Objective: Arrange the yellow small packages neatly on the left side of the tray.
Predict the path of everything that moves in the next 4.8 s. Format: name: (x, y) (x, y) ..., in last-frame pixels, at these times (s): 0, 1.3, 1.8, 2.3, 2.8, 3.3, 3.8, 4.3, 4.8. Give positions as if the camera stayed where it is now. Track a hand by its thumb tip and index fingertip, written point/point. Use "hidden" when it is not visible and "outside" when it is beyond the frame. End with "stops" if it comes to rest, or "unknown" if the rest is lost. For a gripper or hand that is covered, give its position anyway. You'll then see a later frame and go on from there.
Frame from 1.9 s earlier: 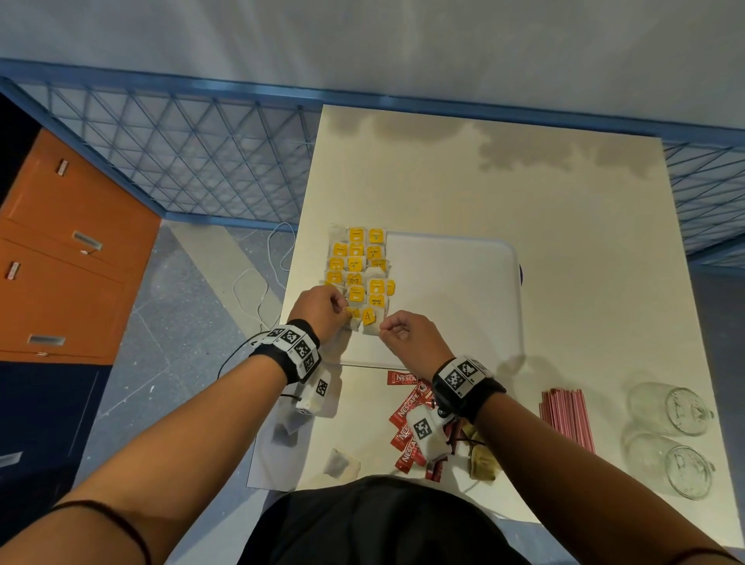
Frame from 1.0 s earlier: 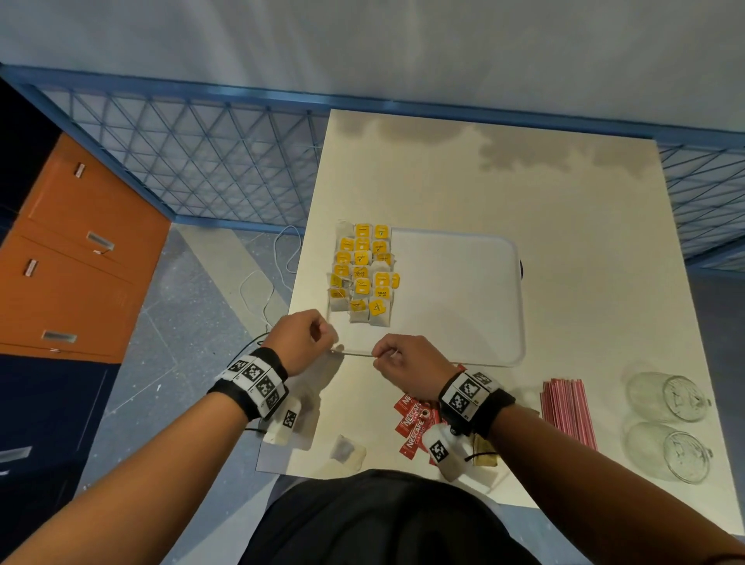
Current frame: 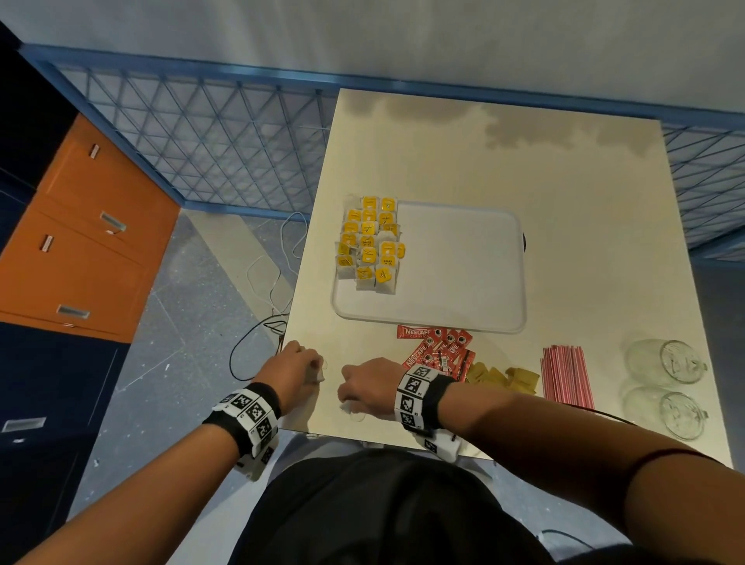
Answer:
yellow-tagged tea bag: (315, 372) (354, 290) (342, 284) (315, 287) (320, 284) (340, 290) (328, 277) (334, 286) (346, 293)
yellow-tagged tea bag: (350, 405) (365, 292) (362, 293) (321, 293) (332, 292) (352, 299) (363, 289) (377, 280) (363, 298)
left hand: (315, 383)/(319, 364) (364, 302)/(367, 290) (350, 295)/(348, 288) (314, 298)/(321, 287) (327, 304)/(329, 294) (346, 304)/(348, 300) (330, 280)/(332, 286) (332, 291)/(329, 296) (345, 296)/(341, 295)
right hand: (348, 406)/(347, 400) (378, 307)/(370, 306) (368, 292)/(362, 282) (351, 276)/(350, 277) (345, 271)/(345, 274) (352, 304)/(358, 298) (366, 290)/(378, 303) (381, 280)/(389, 289) (367, 300)/(373, 299)

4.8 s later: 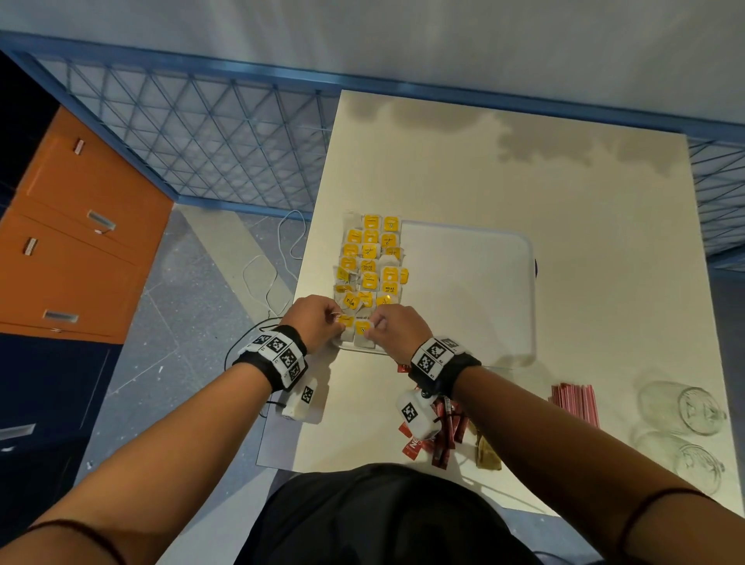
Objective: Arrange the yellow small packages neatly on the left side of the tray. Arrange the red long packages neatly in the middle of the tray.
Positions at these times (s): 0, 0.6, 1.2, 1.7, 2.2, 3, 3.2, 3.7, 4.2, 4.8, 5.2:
bunch of red Nescafe sachets: (440, 431) (440, 431) (440, 431) (440, 431) (447, 438) (472, 423) (473, 414) (475, 405) (475, 390) (532, 396) (494, 357)
red Nescafe sachet: hidden hidden hidden hidden hidden hidden hidden hidden (462, 339) (493, 345) (482, 325)
left hand: (343, 326)/(339, 324) (344, 319)/(352, 305) (344, 322)/(349, 308) (352, 335)/(340, 281) (400, 401)/(397, 363) (457, 442)/(428, 378) (445, 417)/(428, 377) (431, 389)/(424, 380) (442, 372)/(445, 370) (481, 369)/(476, 367) (450, 333)/(448, 337)
right hand: (366, 331)/(373, 331) (364, 322)/(366, 307) (362, 316)/(370, 307) (397, 331)/(397, 328) (449, 401)/(441, 374) (454, 419)/(447, 374) (451, 406)/(445, 373) (455, 397)/(449, 383) (484, 369)/(478, 355) (503, 323)/(497, 327) (508, 324)/(500, 320)

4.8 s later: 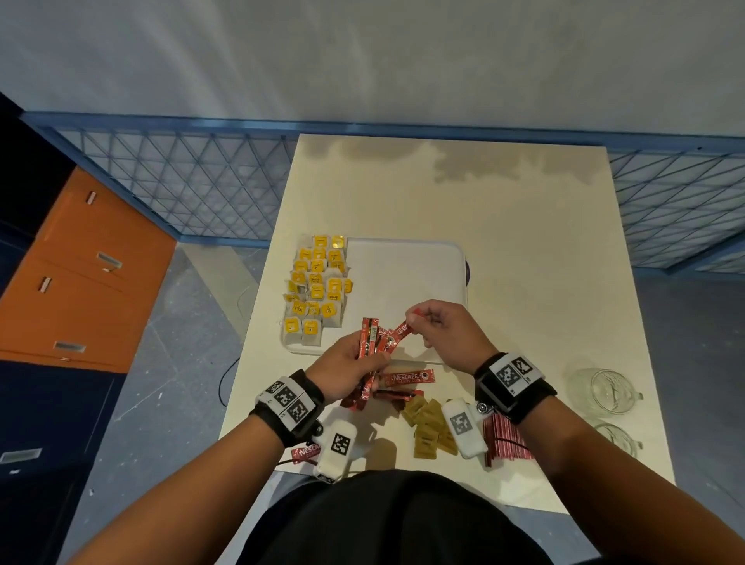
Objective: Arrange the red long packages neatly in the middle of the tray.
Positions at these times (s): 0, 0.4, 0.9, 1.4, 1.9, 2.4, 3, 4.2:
bunch of red Nescafe sachets: (370, 353) (344, 325) (295, 264) (293, 239) (299, 240) (300, 231) (310, 231) (327, 216)
red Nescafe sachet: (399, 333) (391, 318) (370, 258) (366, 245) (362, 243) stops
red Nescafe sachet: hidden hidden hidden (324, 260) (335, 265) (348, 263) (351, 263) (365, 251)
left hand: (388, 355)/(385, 353) (364, 326)/(362, 329) (324, 287)/(328, 285) (321, 269)/(323, 271) (323, 277)/(329, 268) (332, 261)/(332, 258) (336, 254)/(342, 263) (343, 254)/(347, 252)
right hand: (409, 315)/(407, 319) (414, 316)/(408, 313) (397, 261)/(393, 260) (384, 243)/(385, 247) (380, 237)/(384, 243) (372, 268)/(354, 255) (370, 265)/(367, 263) (381, 246)/(387, 245)

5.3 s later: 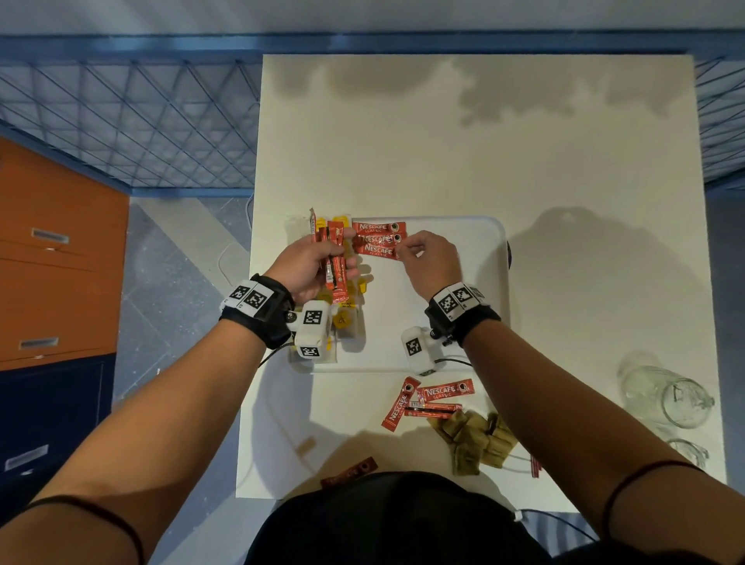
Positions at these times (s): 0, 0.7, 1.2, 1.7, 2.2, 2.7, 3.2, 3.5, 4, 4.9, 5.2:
bunch of red Nescafe sachets: (333, 259) (348, 262) (348, 261) (336, 245) (323, 265) (334, 272) (324, 281) (325, 297) (342, 309) (356, 305) hidden
red Nescafe sachet: hidden (362, 283) (373, 270) (390, 264) (383, 267) stops
red Nescafe sachet: hidden hidden hidden hidden hidden (357, 289) (384, 282) (384, 284) (385, 281) stops
red Nescafe sachet: hidden hidden hidden hidden hidden hidden hidden hidden hidden (388, 306) (405, 298)
left hand: (342, 252)/(358, 238) (363, 255)/(370, 254) (368, 270)/(368, 268) (347, 259)/(353, 261) (342, 268)/(342, 268) (357, 283)/(356, 277) (339, 282)/(351, 280) (334, 298)/(347, 291) (358, 315)/(362, 317) (348, 294)/(364, 325) (361, 324)/(375, 323)
right hand: (400, 244)/(401, 247) (379, 263)/(366, 254) (407, 253)/(398, 247) (417, 259)/(412, 254) (405, 261)/(405, 265) (381, 257)/(378, 253) (409, 276)/(410, 274) (407, 278)/(413, 284) (406, 275)/(416, 270) (403, 318)/(402, 319) (428, 295)/(423, 290)

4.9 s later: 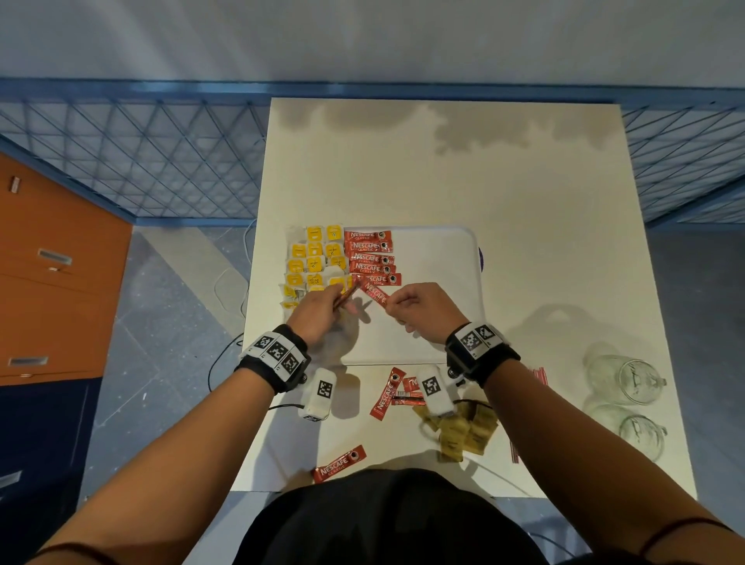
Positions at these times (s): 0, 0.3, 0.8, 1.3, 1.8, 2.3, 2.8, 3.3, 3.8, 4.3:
red Nescafe sachet: (375, 292) (390, 290) (386, 290) (378, 287) stops
red Nescafe sachet: hidden (366, 310) (384, 307) (359, 304) (369, 299) (377, 301) (381, 300) (380, 297) stops
left hand: (340, 283)/(354, 312) (351, 313)/(364, 314) (369, 305)/(376, 305) (356, 313)/(350, 319) (356, 295)/(354, 290) (363, 293)/(357, 295) (365, 294)/(371, 285) (370, 296)/(366, 299) (380, 329)/(366, 325) (396, 395)/(383, 391)
right hand: (388, 306)/(388, 308) (411, 289)/(407, 286) (404, 283)/(399, 282) (392, 278)/(397, 282) (387, 301)/(389, 314) (394, 296)/(398, 295) (401, 270)/(402, 267) (398, 249)/(395, 253) (399, 284)/(398, 279) (414, 399)/(421, 380)

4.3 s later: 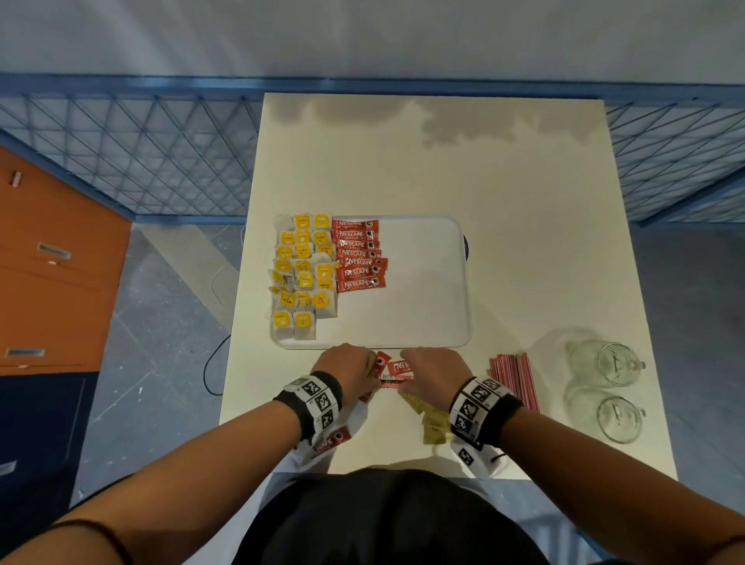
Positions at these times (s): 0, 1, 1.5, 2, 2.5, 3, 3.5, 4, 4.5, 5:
red Nescafe sachet: (399, 368) hidden hidden (367, 341) (359, 337) (356, 315) (313, 302) (313, 309) (342, 312) (360, 308)
red Nescafe sachet: (395, 381) (383, 377) (366, 368) (373, 342) (367, 339) (368, 324) (369, 299) (361, 296) stops
red Nescafe sachet: (376, 373) (335, 412) (336, 405) (342, 326) (339, 313) (322, 304) (289, 300) (289, 305) (311, 300) (316, 309)
red Nescafe sachet: (332, 440) (340, 437) (332, 412) (331, 330) (329, 318) (312, 306) (278, 303) (279, 308) (301, 301) (303, 310)
left hand: (380, 377)/(367, 373) (340, 441)/(327, 430) (338, 418)/(330, 418) (352, 326)/(355, 345) (363, 340)/(358, 342) (339, 321)/(339, 316) (299, 310)/(306, 308) (303, 315)/(304, 318) (324, 312)/(328, 316) (318, 318)/(329, 311)
right hand: (398, 382)/(406, 364) (395, 367)/(400, 370) (375, 370)/(374, 364) (377, 344)/(375, 344) (367, 339)/(368, 338) (391, 318)/(385, 316) (388, 294)/(384, 298) (375, 285)/(379, 282) (362, 305)/(361, 308) (380, 303)/(379, 308)

